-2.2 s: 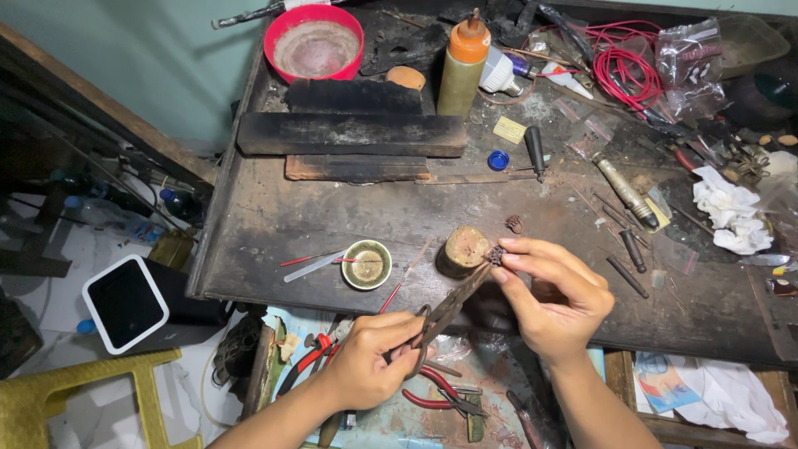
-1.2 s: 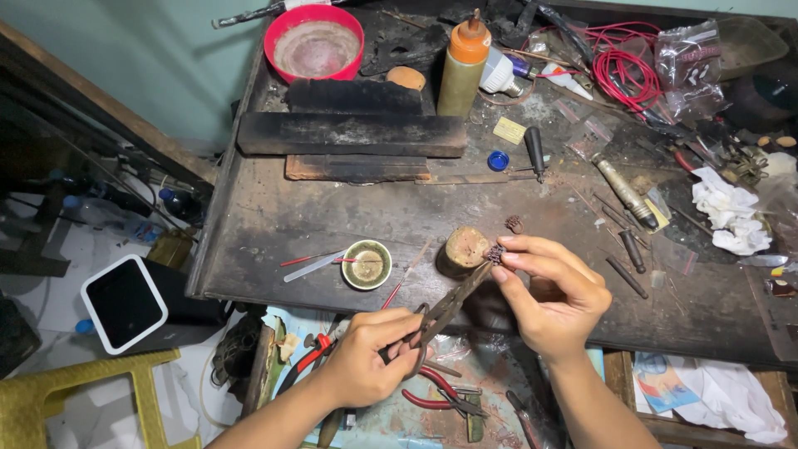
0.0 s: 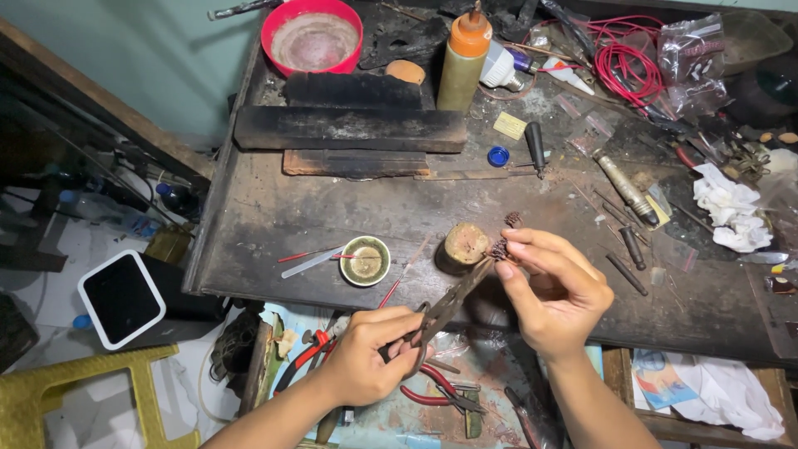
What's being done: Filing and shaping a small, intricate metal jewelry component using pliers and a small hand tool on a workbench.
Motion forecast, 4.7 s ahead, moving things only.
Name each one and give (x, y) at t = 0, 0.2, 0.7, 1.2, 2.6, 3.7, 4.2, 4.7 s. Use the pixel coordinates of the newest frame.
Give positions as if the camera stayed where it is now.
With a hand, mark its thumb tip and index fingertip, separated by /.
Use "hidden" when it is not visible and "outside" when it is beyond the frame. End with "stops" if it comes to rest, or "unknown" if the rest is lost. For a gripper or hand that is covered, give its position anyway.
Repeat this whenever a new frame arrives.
right hand: (504, 261)/(511, 250) (501, 262)/(507, 253) (498, 261)/(505, 254) (497, 261)/(506, 253) (499, 262)/(507, 256) (518, 261)/(533, 243) (505, 258)/(510, 246) (497, 261)/(507, 252)

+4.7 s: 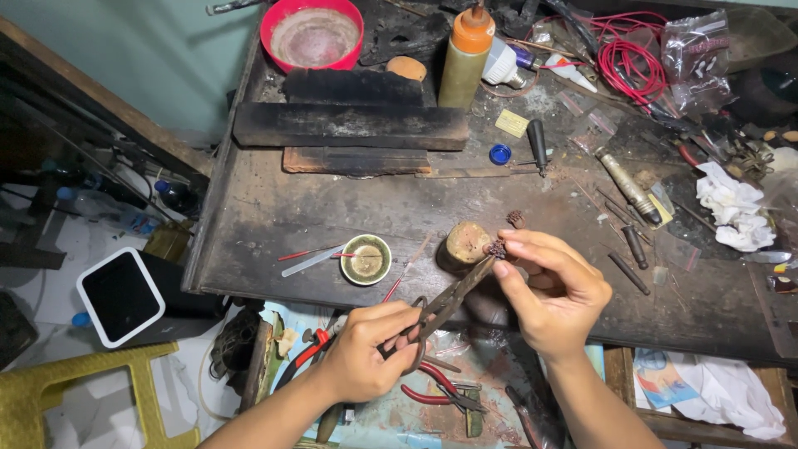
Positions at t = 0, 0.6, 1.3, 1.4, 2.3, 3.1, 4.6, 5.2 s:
left hand: (411, 337)/(415, 344) (411, 338)/(414, 345) (427, 340)/(428, 342) (427, 339)/(428, 343) (429, 340)/(426, 344) (420, 337)/(417, 345) stops

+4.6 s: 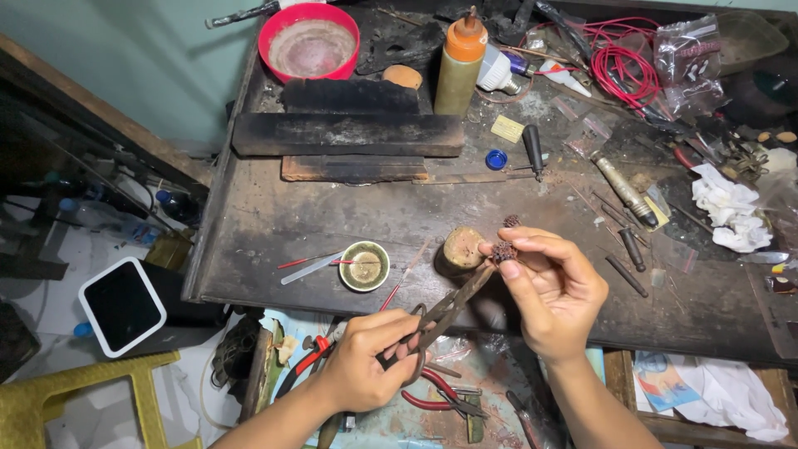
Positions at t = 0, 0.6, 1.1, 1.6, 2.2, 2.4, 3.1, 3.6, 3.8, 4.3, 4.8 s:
right hand: (508, 264)/(518, 249) (495, 266)/(505, 255) (494, 265)/(503, 257) (493, 264)/(502, 257) (515, 262)/(523, 250) (517, 262)/(524, 243) (497, 268)/(512, 255) stops

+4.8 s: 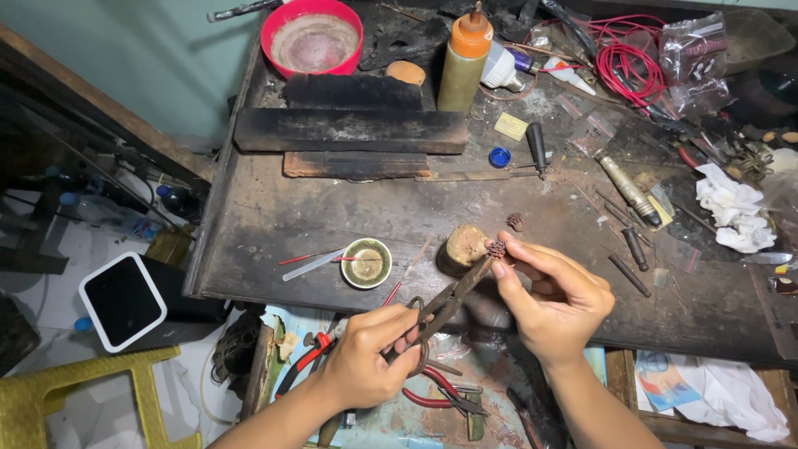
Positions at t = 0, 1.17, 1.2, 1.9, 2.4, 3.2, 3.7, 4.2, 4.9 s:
rusty metal shears: (440, 307) (448, 324) (447, 324) (441, 314) stops
ornate copper cluster ring: (496, 249) (522, 250) (522, 250) (532, 258) (532, 264) (531, 269) (528, 271) (522, 258) (521, 261)
left hand: (416, 343)/(410, 346) (423, 355)/(427, 353) (422, 355)/(427, 352) (424, 346)/(419, 349) stops
right hand: (496, 263)/(511, 250) (526, 262)/(533, 234) (528, 263)/(536, 234) (537, 272)/(542, 248) (532, 283)/(546, 255) (518, 289)/(542, 257) (512, 287)/(539, 258) (525, 273)/(535, 253) (512, 283)/(538, 250)

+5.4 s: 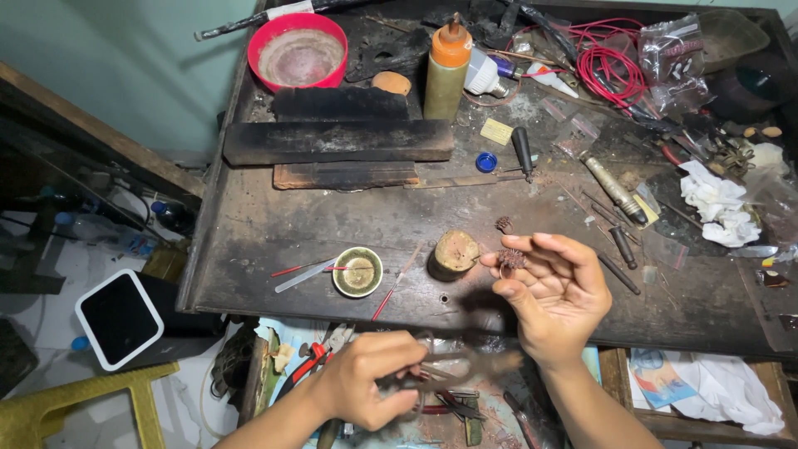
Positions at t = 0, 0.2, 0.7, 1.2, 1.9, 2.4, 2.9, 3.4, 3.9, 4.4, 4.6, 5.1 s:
rusty metal shears: (455, 367) (467, 419) (450, 395) (448, 390) (447, 392) (445, 393) (449, 408) (449, 408) (449, 408) (449, 408) (449, 408) (454, 386)
ornate copper cluster ring: (510, 262) (511, 261) (505, 266) (508, 262) (515, 256) (551, 223) (528, 235) (529, 248) (523, 286) (536, 232) (524, 236) (503, 250)
left hand: (411, 385)/(410, 375) (418, 423)/(418, 401) (414, 401)/(406, 387) (417, 404)/(405, 388) (413, 401)/(401, 388) (431, 399)/(423, 384) (430, 368)/(432, 362) (420, 357)/(422, 348) (420, 358)/(422, 350) (389, 313)/(393, 306) (420, 335)/(426, 333) (438, 396)/(448, 392)
right hand: (501, 283)/(541, 243) (503, 282)/(540, 245) (500, 279)/(535, 255) (498, 283)/(535, 246) (512, 267)/(523, 246) (548, 238)/(567, 218) (524, 245)/(530, 224) (518, 264)/(530, 239) (510, 305)/(527, 268) (527, 240)/(545, 222) (518, 243)/(539, 222) (498, 259)/(507, 242)

